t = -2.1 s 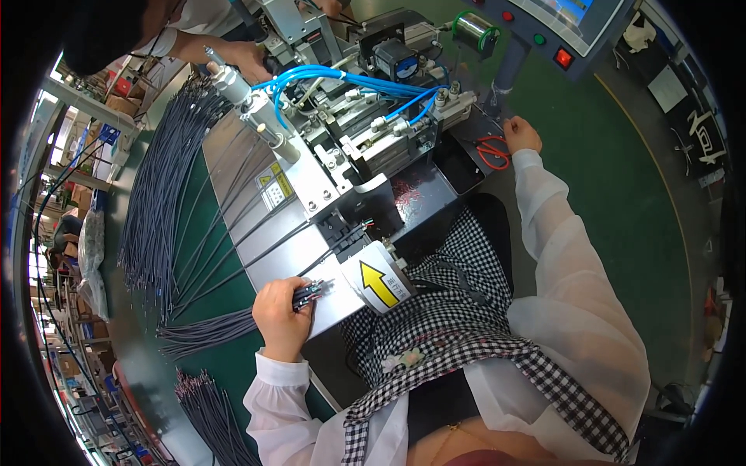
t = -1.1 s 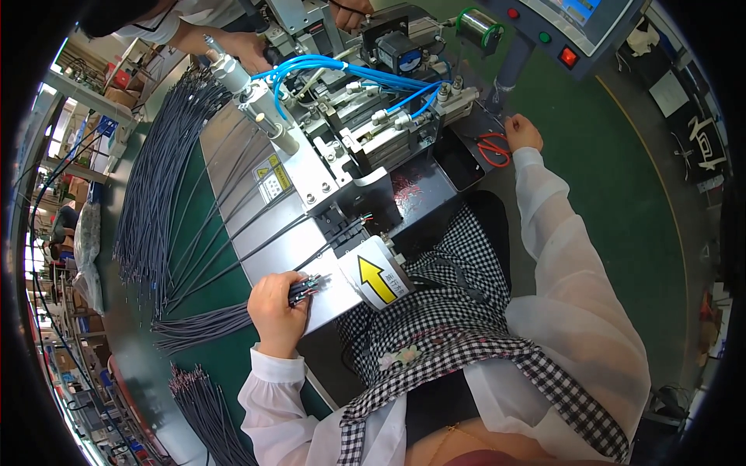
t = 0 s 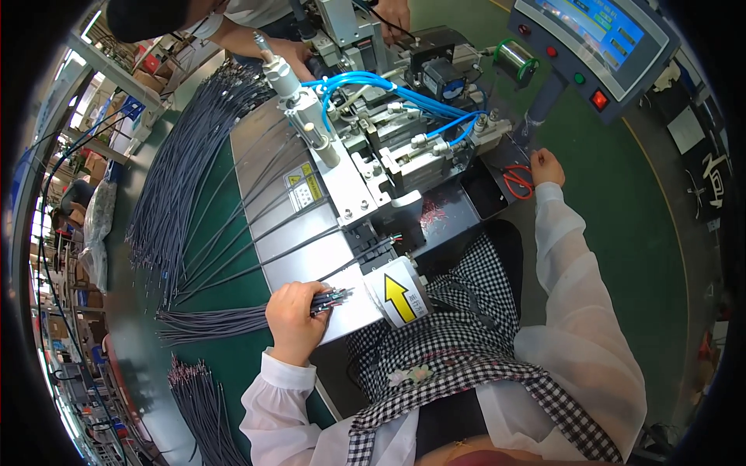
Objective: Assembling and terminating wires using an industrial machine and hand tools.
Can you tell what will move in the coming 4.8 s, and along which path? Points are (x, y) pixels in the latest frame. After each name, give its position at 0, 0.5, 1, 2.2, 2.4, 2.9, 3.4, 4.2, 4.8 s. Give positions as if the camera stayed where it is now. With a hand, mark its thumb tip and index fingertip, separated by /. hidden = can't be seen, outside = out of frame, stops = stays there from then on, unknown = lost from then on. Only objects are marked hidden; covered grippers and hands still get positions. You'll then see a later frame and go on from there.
bundle of dark grey cables: (247, 319) (247, 319) (247, 318) (252, 317) (252, 316) (252, 316) (250, 318) (265, 316) (296, 319)

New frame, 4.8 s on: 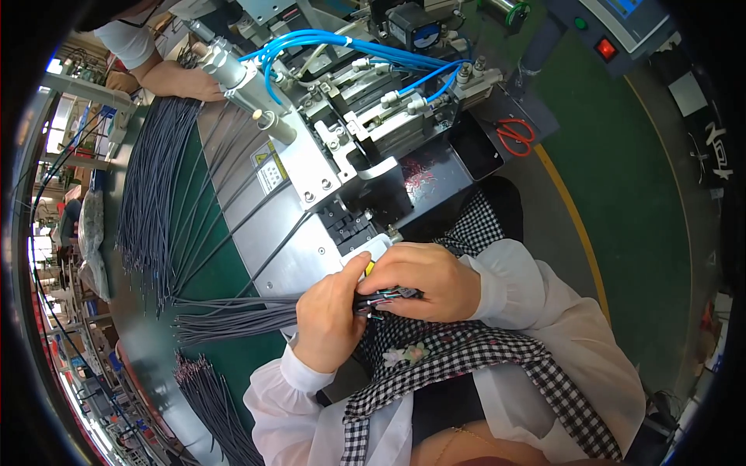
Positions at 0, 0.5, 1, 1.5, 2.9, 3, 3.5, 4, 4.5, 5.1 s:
bundle of dark grey cables: (275, 312) (267, 311) (266, 300) (269, 292) (274, 290) (272, 290) (279, 290) (277, 278) stops
single dark grey cable: hidden (371, 284) (363, 264) (358, 260) (371, 238) (372, 238) (385, 252) (370, 223) (367, 220) (367, 218)
left hand: (359, 298)/(366, 262) (345, 300)/(348, 277) (344, 282)/(345, 265) (356, 272)/(348, 260) (360, 260)/(353, 251) (361, 261)/(355, 251) (367, 273)/(363, 258) (357, 249)/(358, 238) (358, 250)/(354, 242) (358, 250)/(353, 247)
right hand: (384, 299)/(369, 282) (387, 290)/(369, 275) (388, 254)/(385, 247) (380, 249)/(380, 242) (386, 232)/(380, 227) (384, 230)/(379, 224) (397, 235)/(391, 236) (388, 220)/(389, 217) (383, 214)/(387, 211) (384, 212)/(388, 211)

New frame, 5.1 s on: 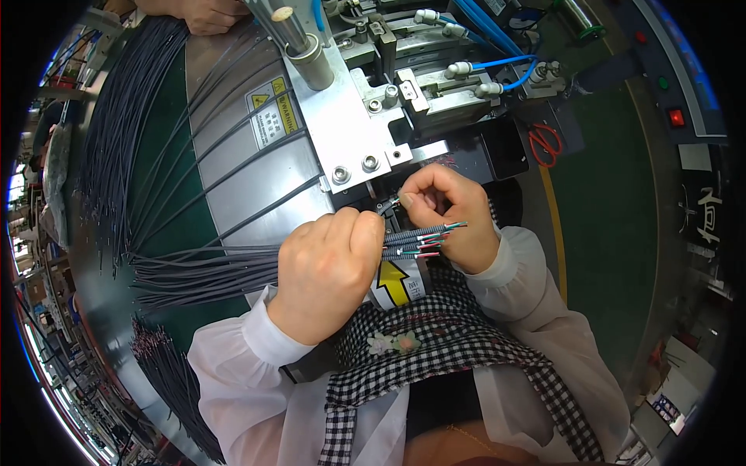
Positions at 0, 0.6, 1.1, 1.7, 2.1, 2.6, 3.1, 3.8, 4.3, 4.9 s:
bundle of dark grey cables: (267, 267) (266, 264) (268, 261) (230, 258) (248, 268) (250, 267) (253, 266) (265, 268) (253, 270) (258, 261)
single dark grey cable: (386, 206) (386, 206) (388, 205) (261, 198) stops
single dark grey cable: hidden hidden hidden hidden (382, 228) (380, 220) (384, 229) (391, 228) (385, 229) (389, 215)
left hand: (366, 240)/(364, 240) (366, 237)/(363, 242) (369, 233)/(366, 235) (324, 237)/(343, 209) (355, 247)/(366, 223) (357, 240)/(359, 230) (367, 244)/(360, 238) (381, 246)/(373, 247) (362, 246)/(367, 229) (374, 232)/(376, 219)
right hand: (403, 199)/(407, 199) (403, 203)/(407, 201) (409, 199)/(407, 205) (414, 209)/(410, 206) (403, 230)/(394, 219) (401, 216)/(394, 207) (404, 222)/(399, 217) (402, 224)/(405, 219) (413, 228)/(408, 221) (405, 216)/(408, 211)

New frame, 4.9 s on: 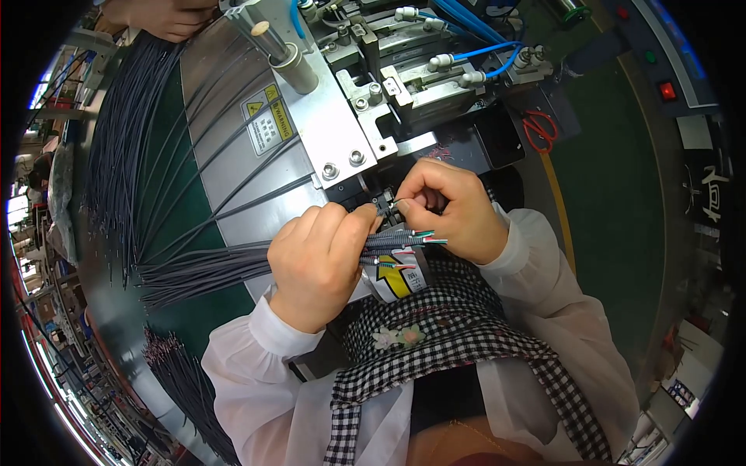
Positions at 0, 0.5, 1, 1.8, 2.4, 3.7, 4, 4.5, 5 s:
bundle of dark grey cables: (260, 260) (267, 256) (272, 257) (260, 255) (243, 260) (256, 271) (251, 266) (264, 260) (267, 259)
single dark grey cable: (384, 209) (382, 199) (384, 195) (384, 196) (260, 195) stops
single dark grey cable: hidden hidden hidden hidden hidden (386, 225) (387, 232) (381, 204) (380, 200)
left hand: (370, 226)/(370, 213) (368, 222)/(370, 212) (372, 220)/(369, 214) (349, 237)/(370, 211) (335, 240)/(352, 207) (361, 249)/(359, 238) (361, 249)/(361, 237) (370, 226)/(363, 231) (364, 233)/(365, 227)
right hand: (400, 209)/(403, 204) (402, 197)/(408, 195) (401, 193)/(403, 196) (398, 185)/(394, 194) (397, 222)/(392, 213) (406, 217)/(401, 211) (409, 225)/(403, 222) (399, 201)/(403, 199) (395, 198)/(397, 192)

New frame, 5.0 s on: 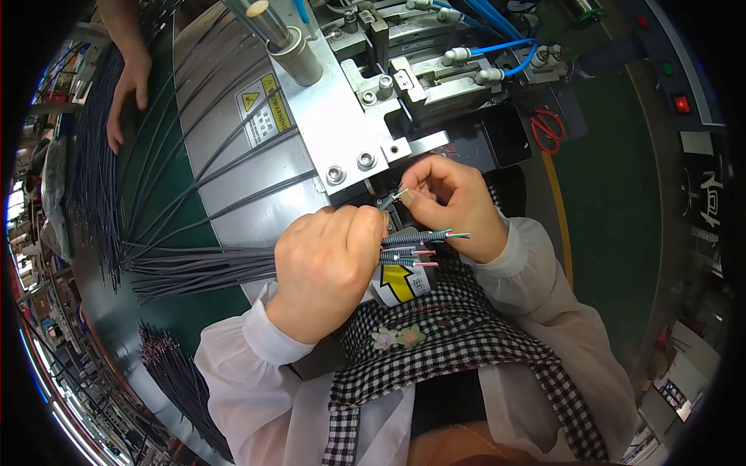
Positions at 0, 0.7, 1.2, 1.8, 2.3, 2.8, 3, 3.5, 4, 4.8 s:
bundle of dark grey cables: (265, 263) (270, 271) (272, 270) (267, 265) (270, 261) (268, 258) (267, 256) (229, 262) (244, 273) (254, 283)
single dark grey cable: (386, 202) (387, 201) (389, 198) (389, 198) (389, 198) (388, 198) (390, 198) (257, 211) stops
single dark grey cable: hidden hidden hidden hidden hidden hidden hidden hidden (370, 225) (396, 245)
left hand: (367, 235)/(369, 230) (373, 231)/(371, 233) (372, 225)/(369, 238) (371, 226)/(367, 234) (368, 225)/(366, 230) (369, 219)/(369, 223) (368, 220)/(372, 213) (324, 230)/(341, 196) (352, 239)/(353, 225) (365, 257)/(369, 244)
right hand: (400, 197)/(402, 191) (402, 196)/(400, 188) (404, 196)/(403, 189) (403, 196)/(406, 194) (404, 193)/(405, 197) (406, 192)/(403, 203) (408, 189)/(404, 201) (412, 197)/(407, 194) (396, 221)/(387, 210) (412, 230)/(403, 227)

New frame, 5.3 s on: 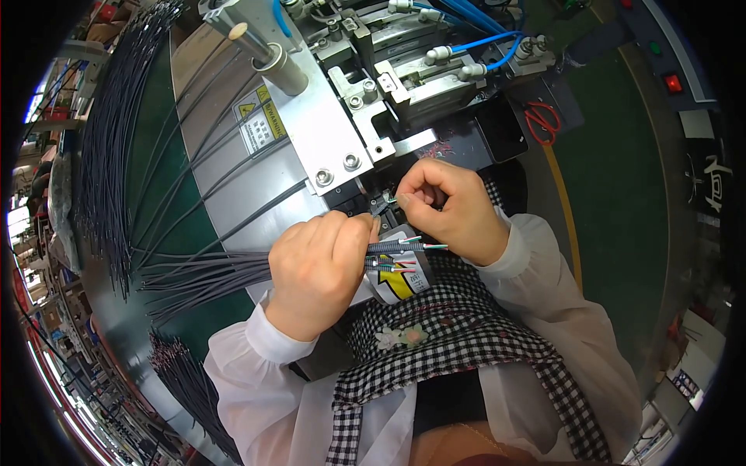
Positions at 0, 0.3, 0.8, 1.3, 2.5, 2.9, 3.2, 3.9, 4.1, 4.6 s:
bundle of dark grey cables: (260, 268) (262, 268) (267, 266) (238, 269) (248, 278) (248, 271) (263, 274) (267, 271) (270, 269) (251, 262)
single dark grey cable: (380, 209) (378, 202) (381, 200) (369, 206) (254, 205) stops
single dark grey cable: hidden hidden hidden hidden (375, 220) (375, 213) (386, 210) (387, 198) stops
left hand: (362, 233)/(364, 228) (371, 224)/(359, 235) (366, 232)/(367, 222) (328, 245)/(346, 217) (360, 239)/(351, 233) (364, 234)/(354, 236) (371, 244)/(376, 231) (364, 240)/(382, 201) (365, 239)/(382, 199) (344, 241)/(369, 206)
right hand: (400, 200)/(404, 199) (399, 190)/(403, 192) (401, 187)/(406, 190) (398, 194)/(401, 202) (403, 212)/(393, 205) (400, 210)/(395, 208) (401, 205)/(400, 203) (397, 194)/(401, 192) (397, 191)/(399, 191) (391, 188)/(389, 188)

